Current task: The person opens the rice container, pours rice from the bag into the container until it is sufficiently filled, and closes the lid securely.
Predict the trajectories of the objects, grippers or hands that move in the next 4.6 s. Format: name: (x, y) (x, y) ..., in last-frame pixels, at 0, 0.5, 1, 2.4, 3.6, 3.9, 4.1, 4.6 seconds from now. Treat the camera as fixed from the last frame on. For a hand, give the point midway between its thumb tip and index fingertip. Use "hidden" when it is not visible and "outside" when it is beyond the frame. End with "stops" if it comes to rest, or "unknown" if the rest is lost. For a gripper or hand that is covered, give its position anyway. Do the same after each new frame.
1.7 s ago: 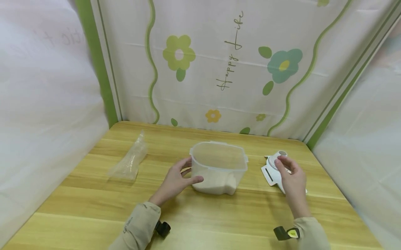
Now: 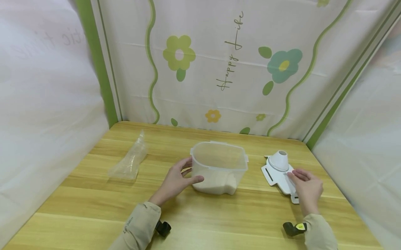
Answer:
white container lid with cone spout: (283, 176) (283, 176) (284, 176) (283, 168) (275, 150) (271, 149) (266, 148) (254, 146)
right hand: (294, 172) (292, 173) (292, 174) (292, 167) (288, 149) (284, 147) (280, 146) (268, 143)

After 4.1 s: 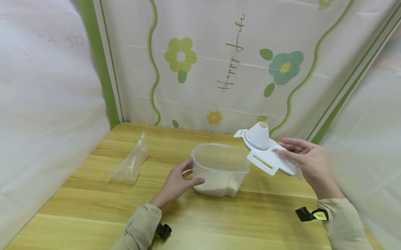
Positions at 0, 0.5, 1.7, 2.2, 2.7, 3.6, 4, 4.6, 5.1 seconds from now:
white container lid with cone spout: (267, 150) (255, 148) (232, 151) (229, 152) (225, 153) (220, 156) stops
right hand: (281, 148) (269, 145) (245, 145) (242, 146) (237, 146) (230, 150) stops

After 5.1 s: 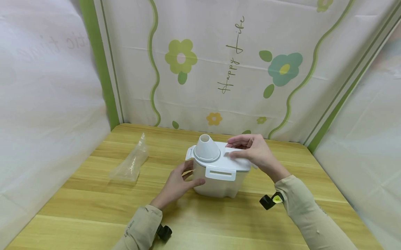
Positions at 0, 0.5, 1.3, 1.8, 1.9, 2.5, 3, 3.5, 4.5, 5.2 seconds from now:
left hand: (200, 171) (201, 171) (201, 171) (200, 171) (200, 171) (200, 171) (201, 171) (201, 170) (199, 171) (183, 149)
right hand: (229, 150) (228, 150) (228, 152) (229, 151) (229, 152) (235, 149) (241, 148) (248, 155) (245, 164) (245, 164)

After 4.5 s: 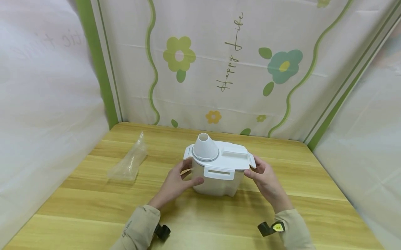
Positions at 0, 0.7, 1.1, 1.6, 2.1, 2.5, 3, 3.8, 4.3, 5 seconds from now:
left hand: (197, 170) (181, 148) (186, 147) (187, 149) (189, 152) stops

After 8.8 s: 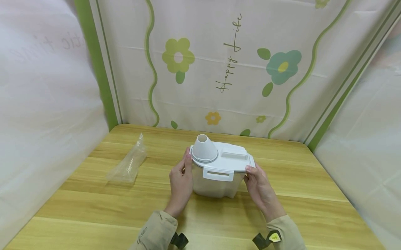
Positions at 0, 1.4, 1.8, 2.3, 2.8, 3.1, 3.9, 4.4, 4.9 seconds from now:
left hand: (189, 153) (190, 153) (190, 152) (190, 155) (192, 156) (193, 157) (189, 168) stops
right hand: (245, 163) (245, 163) (250, 159) (253, 159) (250, 159) (248, 161) stops

